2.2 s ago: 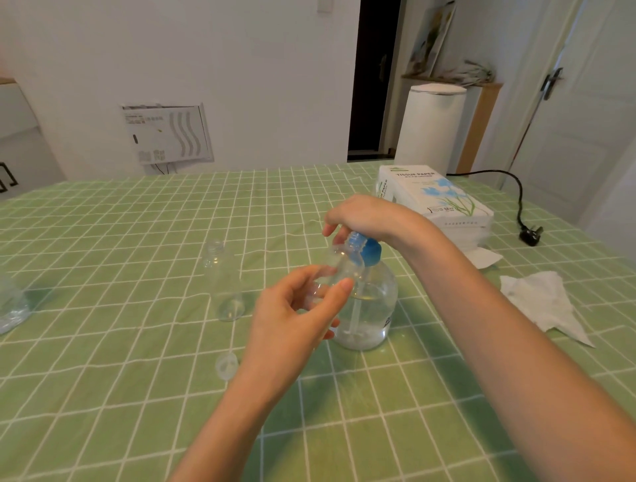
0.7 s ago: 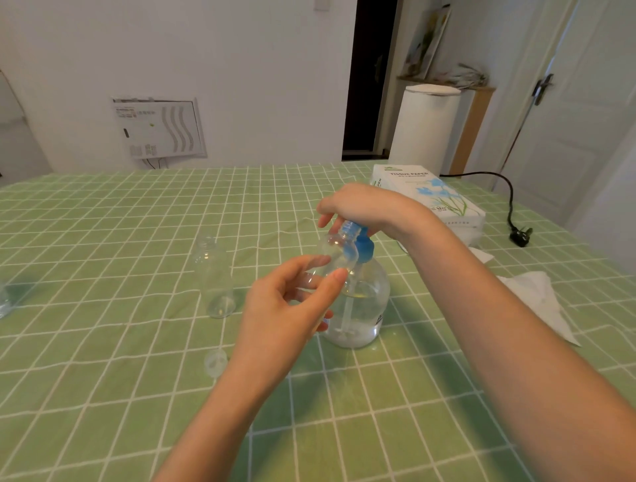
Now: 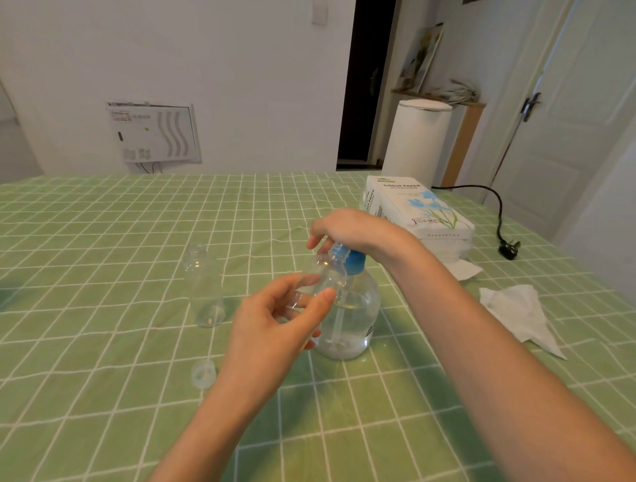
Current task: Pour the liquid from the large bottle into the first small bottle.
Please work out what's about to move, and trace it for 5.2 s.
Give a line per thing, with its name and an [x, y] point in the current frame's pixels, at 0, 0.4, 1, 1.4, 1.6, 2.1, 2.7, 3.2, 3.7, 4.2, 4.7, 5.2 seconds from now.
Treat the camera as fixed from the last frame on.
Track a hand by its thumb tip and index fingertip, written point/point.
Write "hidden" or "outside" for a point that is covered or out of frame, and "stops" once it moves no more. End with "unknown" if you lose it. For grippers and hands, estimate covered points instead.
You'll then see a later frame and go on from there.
small clear plastic bottle: [312, 287] [319, 275] [318, 274] [316, 275] [315, 284] [317, 276] [312, 283] [313, 280] [315, 280] [316, 276] [316, 283] [315, 277]
left hand: [336, 292]/[330, 275] [341, 285]/[336, 264] [341, 285]/[336, 264] [339, 287]/[335, 266] [338, 296]/[333, 275] [340, 288]/[334, 265] [337, 296]/[333, 275] [338, 292]/[333, 267] [340, 294]/[332, 269] [340, 290]/[334, 267] [340, 295]/[335, 274] [339, 290]/[334, 267]
right hand: [312, 229]/[304, 250] [309, 206]/[311, 229] [312, 187]/[313, 229] [313, 214]/[312, 239] [313, 225]/[311, 249] [306, 211]/[312, 235] [309, 223]/[306, 243] [312, 226]/[307, 230] [305, 219]/[309, 229] [298, 179]/[308, 212] [297, 194]/[307, 236] [295, 186]/[307, 226]

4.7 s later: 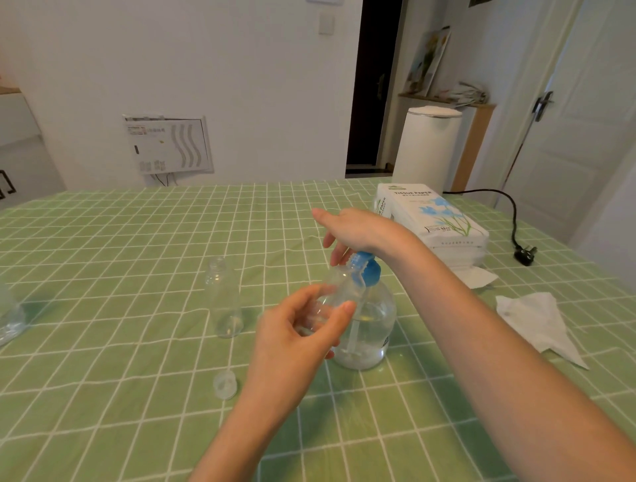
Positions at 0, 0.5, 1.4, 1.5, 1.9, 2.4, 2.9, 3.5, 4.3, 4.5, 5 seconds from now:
right hand: [312, 207]/[322, 247] [309, 199]/[321, 237] [304, 209]/[318, 243] [303, 208]/[318, 244] [306, 212]/[322, 241] [308, 206]/[322, 242] [305, 208]/[321, 236] [303, 217]/[319, 251] [304, 212]/[320, 241] [303, 216]/[322, 234] [305, 208]/[324, 229]

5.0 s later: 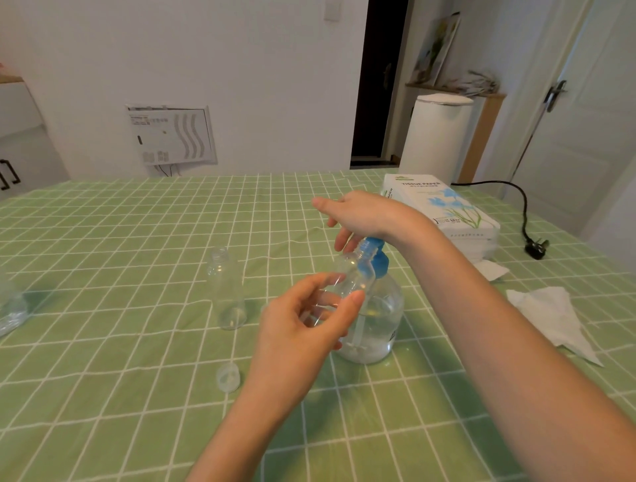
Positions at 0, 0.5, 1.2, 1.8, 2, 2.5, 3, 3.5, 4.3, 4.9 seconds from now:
right hand: [310, 197]/[329, 220] [309, 201]/[329, 219] [307, 203]/[327, 225] [309, 193]/[328, 217] [308, 201]/[327, 224] [310, 191]/[328, 224] [310, 198]/[327, 229] [312, 189]/[328, 222] [317, 186]/[329, 221] [317, 207]/[326, 250]

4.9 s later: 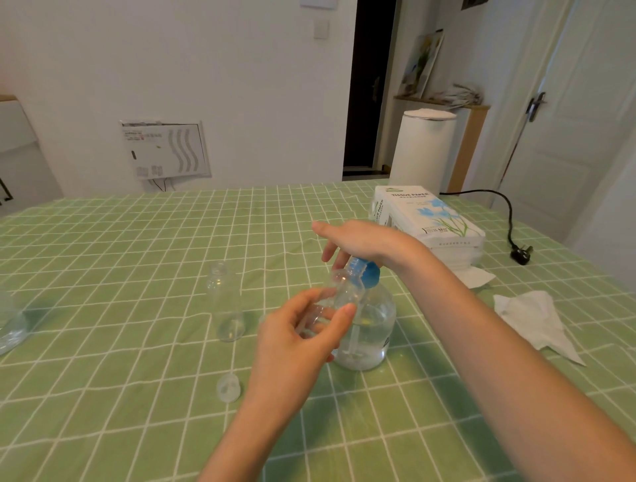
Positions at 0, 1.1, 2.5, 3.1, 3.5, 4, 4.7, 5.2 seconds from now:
right hand: [311, 221]/[320, 261] [308, 221]/[321, 257] [304, 213]/[319, 248] [303, 217]/[319, 252] [306, 201]/[320, 235] [305, 215]/[321, 248] [305, 207]/[321, 243] [306, 208]/[320, 242]

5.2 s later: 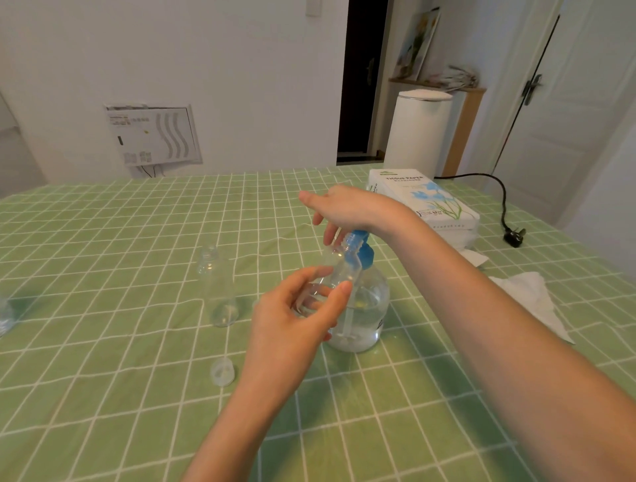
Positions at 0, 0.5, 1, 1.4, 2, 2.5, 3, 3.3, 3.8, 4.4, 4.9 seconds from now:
right hand: [298, 190]/[313, 226] [296, 199]/[313, 237] [301, 181]/[311, 220] [303, 192]/[312, 234] [305, 209]/[313, 243] [305, 209]/[312, 240] [305, 198]/[316, 229] [302, 200]/[311, 234] [305, 199]/[312, 230] [305, 208]/[310, 240] [305, 196]/[312, 229]

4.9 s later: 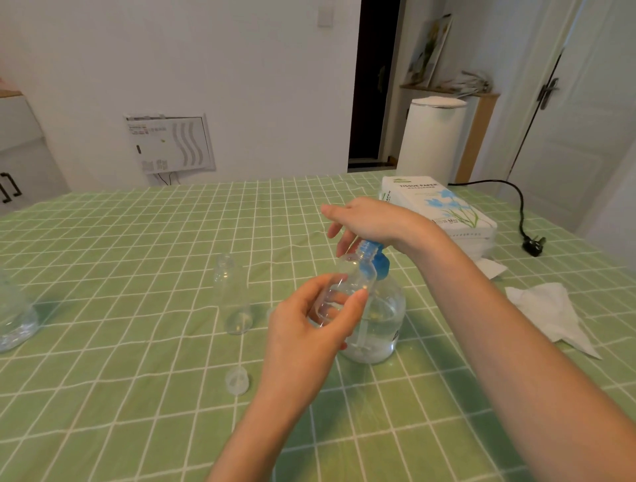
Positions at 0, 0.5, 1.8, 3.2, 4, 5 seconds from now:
right hand: [320, 204]/[327, 237] [319, 217]/[325, 249] [314, 213]/[323, 242] [320, 224]/[325, 248] [323, 231]/[323, 248] [324, 224]/[330, 240]

